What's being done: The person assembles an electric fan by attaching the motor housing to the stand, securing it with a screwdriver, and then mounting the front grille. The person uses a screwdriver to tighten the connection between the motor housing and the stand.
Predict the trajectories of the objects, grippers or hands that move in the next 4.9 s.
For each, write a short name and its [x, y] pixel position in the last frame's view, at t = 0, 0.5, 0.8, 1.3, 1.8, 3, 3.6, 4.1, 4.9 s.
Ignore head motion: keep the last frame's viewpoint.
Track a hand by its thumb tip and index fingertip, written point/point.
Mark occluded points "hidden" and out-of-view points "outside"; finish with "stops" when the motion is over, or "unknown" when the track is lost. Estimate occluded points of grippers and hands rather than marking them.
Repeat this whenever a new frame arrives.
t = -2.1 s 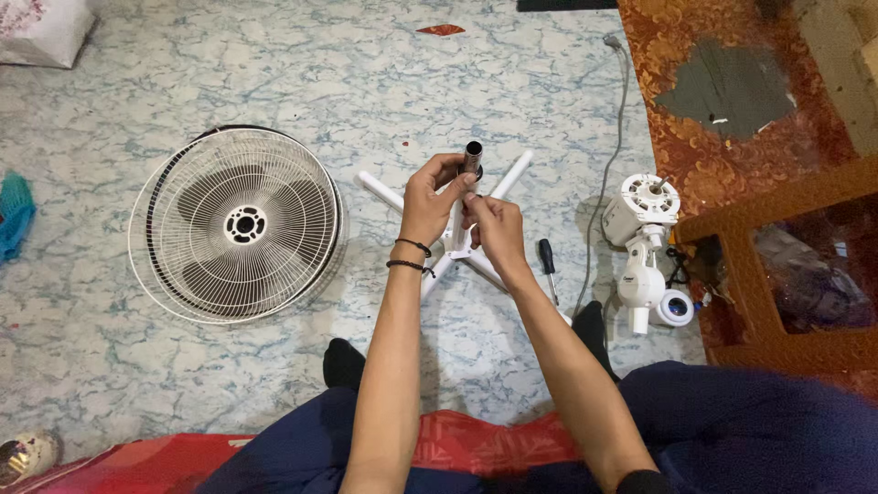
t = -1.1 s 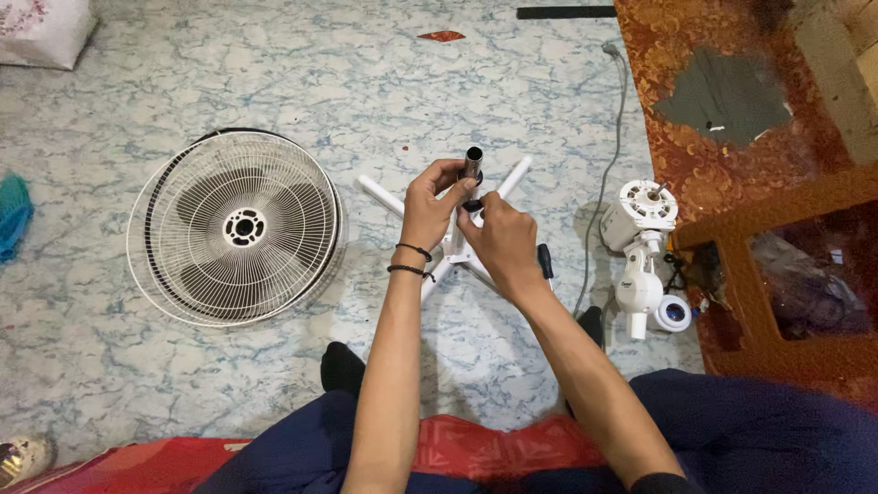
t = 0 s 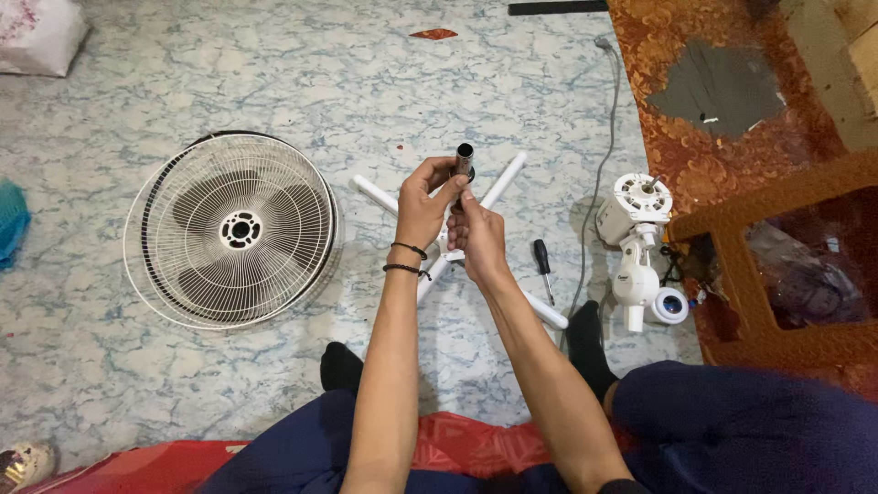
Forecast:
white fan motor housing: [634, 220] [634, 220] [634, 220] [634, 220] [634, 220] [643, 212] [662, 197] [680, 185] [663, 99]
left hand: [465, 178]/[459, 163] [463, 179]/[458, 165] [461, 177]/[454, 158] [450, 239]/[427, 227] [534, 291]/[518, 269] [556, 291]/[550, 275] [555, 273]/[553, 262] [565, 263]/[562, 250] [537, 225]/[553, 206]
right hand: [469, 190]/[451, 209] [475, 191]/[455, 207] [486, 195]/[454, 216] [535, 246]/[515, 255] [591, 269]/[593, 266] [608, 277]/[638, 272] [619, 274]/[652, 269] [632, 278]/[665, 266] [636, 288]/[649, 230]

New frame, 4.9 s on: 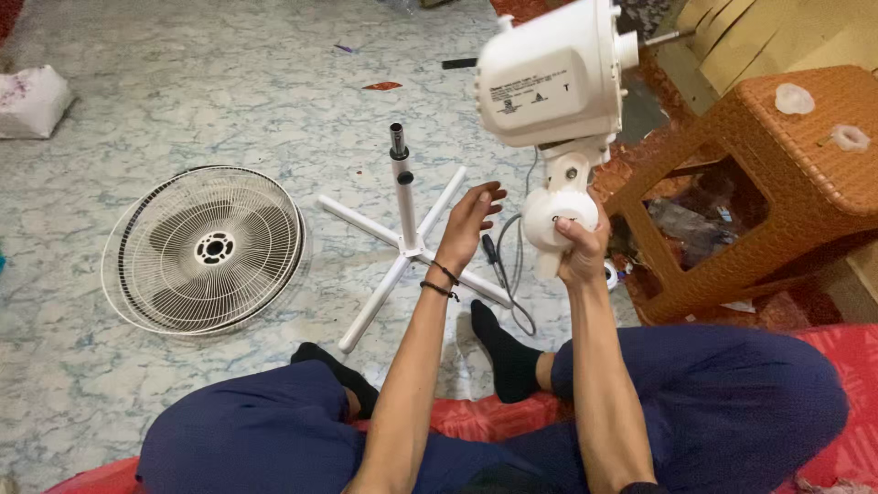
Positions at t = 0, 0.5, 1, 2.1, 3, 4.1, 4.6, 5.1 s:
white fan motor housing: [551, 82] [459, 54] outside outside outside [375, 15] [372, 17] [366, 18]
left hand: [485, 194]/[496, 186] [475, 172]/[494, 140] [422, 91]/[433, 83] [402, 39]/[390, 41] [408, 57]/[400, 53] [396, 87]/[390, 75] [397, 88]/[394, 72] [395, 83]/[389, 77]
right hand: [562, 224]/[566, 186] [508, 214]/[470, 175] [451, 139]/[419, 108] [381, 97]/[372, 52] [384, 108]/[372, 58] [398, 113]/[382, 68] [393, 112]/[381, 71] [392, 106]/[381, 64]

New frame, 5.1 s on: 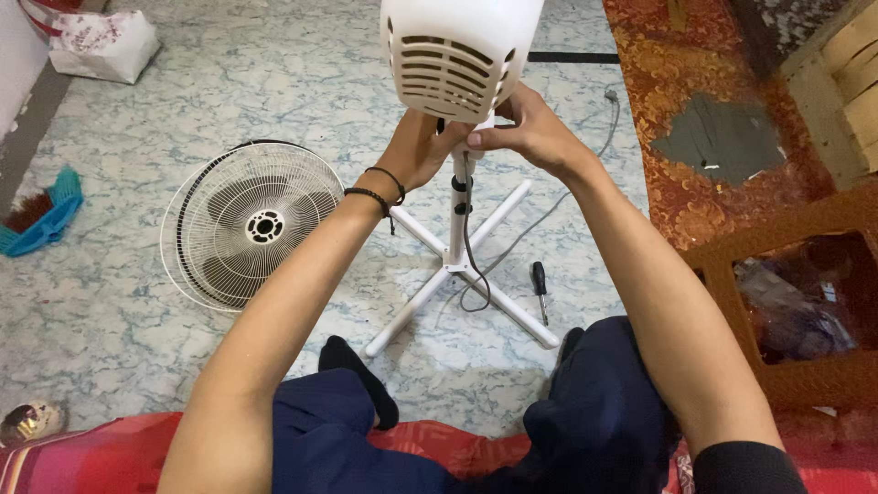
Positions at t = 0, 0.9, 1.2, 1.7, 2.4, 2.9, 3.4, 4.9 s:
white fan motor housing: [457, 55] [461, 67] [460, 71] [461, 69] [479, 69] stops
left hand: [477, 120]/[472, 105] [477, 135]/[473, 130] [474, 137]/[472, 131] [452, 138]/[454, 109] [470, 270]/[453, 272] [621, 290]/[612, 281] [784, 300]/[783, 285] [438, 201]/[440, 142]
right hand: [470, 145]/[466, 91] [473, 158]/[470, 108] [473, 156]/[469, 106] [472, 152]/[473, 97] [552, 182]/[569, 156] [690, 198]/[700, 185] outside [509, 212]/[519, 199]

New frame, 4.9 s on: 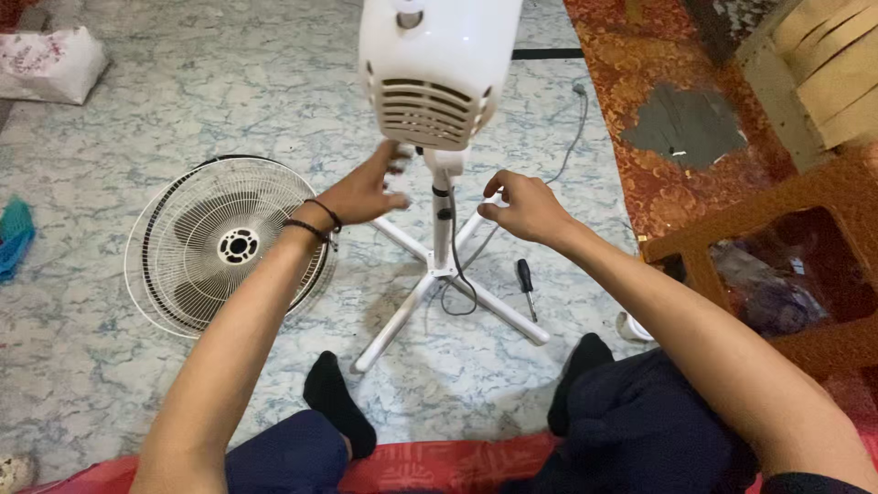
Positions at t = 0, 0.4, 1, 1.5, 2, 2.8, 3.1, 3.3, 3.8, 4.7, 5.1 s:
gray power cord: [461, 274] [461, 274] [461, 274] [457, 268] [408, 265] [530, 259] [583, 184] [583, 94] [496, 89] [472, 239] [467, 247]
left hand: [407, 203]/[405, 143] [448, 188]/[446, 124] [437, 214]/[442, 157] [470, 235]/[410, 164] [429, 241]/[405, 286] [476, 206]/[503, 240] [493, 150]/[536, 188] [497, 127]/[553, 172] [473, 262]/[471, 274] [410, 234]/[414, 241] [406, 235]/[406, 241]
right hand: [480, 209]/[489, 195] [466, 198]/[459, 192] [461, 194]/[461, 188] [457, 201]/[465, 196] [474, 231]/[457, 238] [561, 249]/[569, 285] [638, 216]/[664, 188] [639, 94]/[670, 87] [508, 44]/[534, 49] [433, 182]/[433, 192] [459, 213]/[461, 216]

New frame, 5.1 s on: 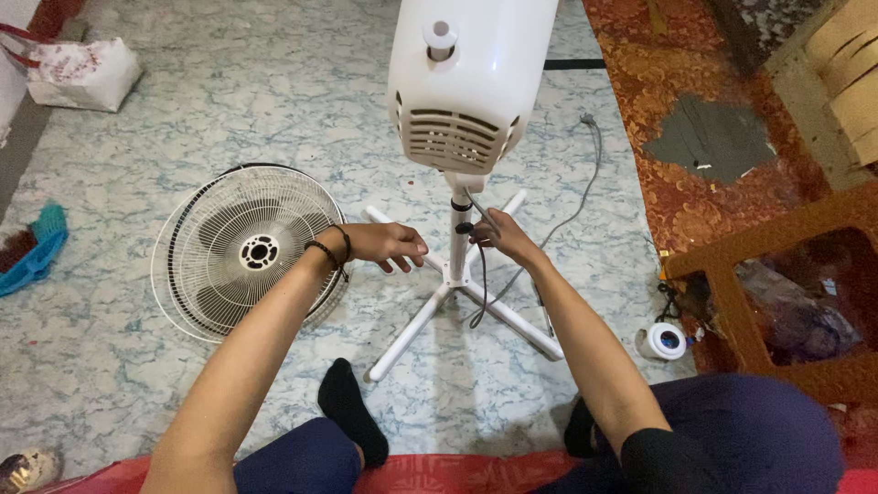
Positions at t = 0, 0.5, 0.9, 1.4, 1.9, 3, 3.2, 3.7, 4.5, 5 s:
gray power cord: [483, 261] [497, 264] [464, 279] [397, 293] [365, 259] [409, 290] [418, 292] [407, 271] [415, 265] [416, 264]
small metal screw: hidden hidden hidden hidden hidden [480, 236] [479, 234] [474, 229] [468, 210] [472, 204]
left hand: [423, 249]/[422, 254] [447, 259]/[456, 245] [456, 264]/[459, 267] [399, 258]/[369, 274] [365, 212]/[342, 229] [437, 273]/[435, 237] [442, 265]/[445, 243] [434, 236]/[433, 222] [430, 220]/[453, 182] [433, 222]/[454, 184]
right hand: [475, 225]/[477, 228] [490, 238]/[496, 241] [450, 292]/[450, 289] [432, 322]/[451, 317] [451, 319]/[463, 308] [483, 234]/[486, 245] [491, 234]/[479, 247] [477, 238]/[483, 223] [469, 214]/[471, 210] [474, 205]/[472, 207]

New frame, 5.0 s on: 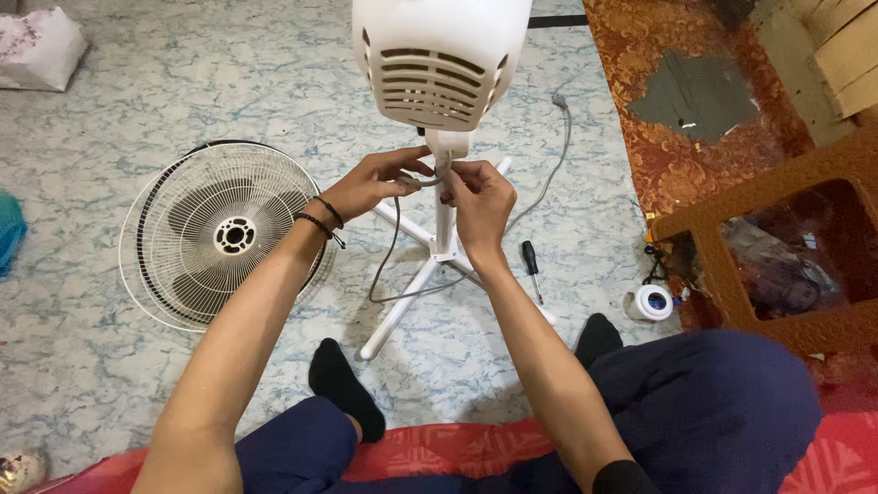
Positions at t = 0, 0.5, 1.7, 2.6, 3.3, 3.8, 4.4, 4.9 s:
gray power cord: [395, 233] [397, 233] [398, 236] [405, 253] [423, 262] stops
left hand: [410, 189]/[430, 147] [409, 191]/[431, 145] [412, 190]/[430, 145] [419, 222]/[428, 174] [395, 333]/[371, 321] [521, 338]/[515, 338] [524, 308]/[523, 294] [536, 253]/[533, 237]
right hand: [450, 168]/[449, 170] [449, 166]/[446, 172] [451, 161]/[442, 170] [476, 192]/[463, 208] [547, 238]/[547, 240] [528, 279]/[540, 269] [542, 280]/[543, 283] [537, 236]/[540, 236]

